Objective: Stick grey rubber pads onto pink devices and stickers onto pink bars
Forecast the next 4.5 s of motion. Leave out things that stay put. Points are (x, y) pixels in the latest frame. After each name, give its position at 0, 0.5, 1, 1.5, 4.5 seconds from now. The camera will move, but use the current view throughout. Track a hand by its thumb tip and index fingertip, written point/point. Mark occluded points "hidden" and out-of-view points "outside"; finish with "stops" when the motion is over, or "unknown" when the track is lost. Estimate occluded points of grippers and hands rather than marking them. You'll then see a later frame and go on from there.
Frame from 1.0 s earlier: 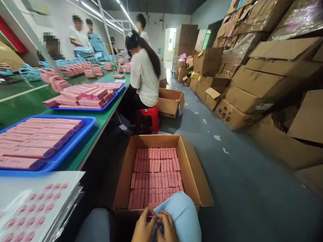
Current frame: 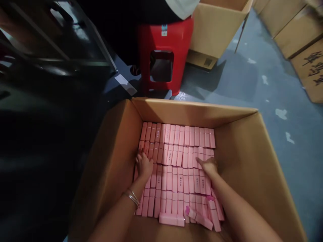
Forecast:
left hand: (149, 157)/(145, 152) (158, 138)/(152, 131) (166, 134)/(156, 126) (166, 138)/(156, 126) (174, 208)/(170, 190)
right hand: (201, 157)/(205, 156) (165, 175)/(168, 171) (171, 135)/(179, 129) (174, 134)/(179, 128) (172, 196)/(171, 179)

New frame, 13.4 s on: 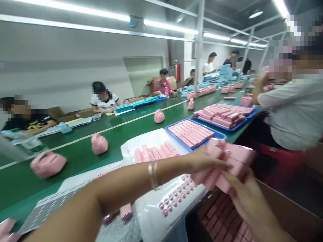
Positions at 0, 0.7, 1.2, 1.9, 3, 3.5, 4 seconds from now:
third bunch of pink bars: (224, 165) (79, 212) (84, 216) (82, 220) (81, 210) hidden hidden
right hand: (222, 168)/(230, 158) (53, 211)/(81, 182) (67, 209)/(84, 188) (58, 220)/(79, 186) unknown

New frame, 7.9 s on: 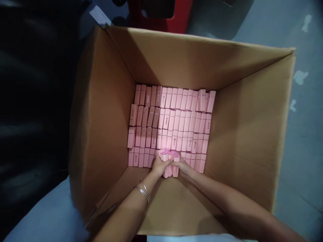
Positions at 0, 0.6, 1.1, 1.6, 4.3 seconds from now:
fourth bunch of pink bars: (170, 163) (178, 165) (183, 168) (182, 177) hidden
left hand: (169, 159)/(165, 154) (178, 160)/(175, 154) (184, 161)/(179, 151) (185, 176)/(180, 158) unknown

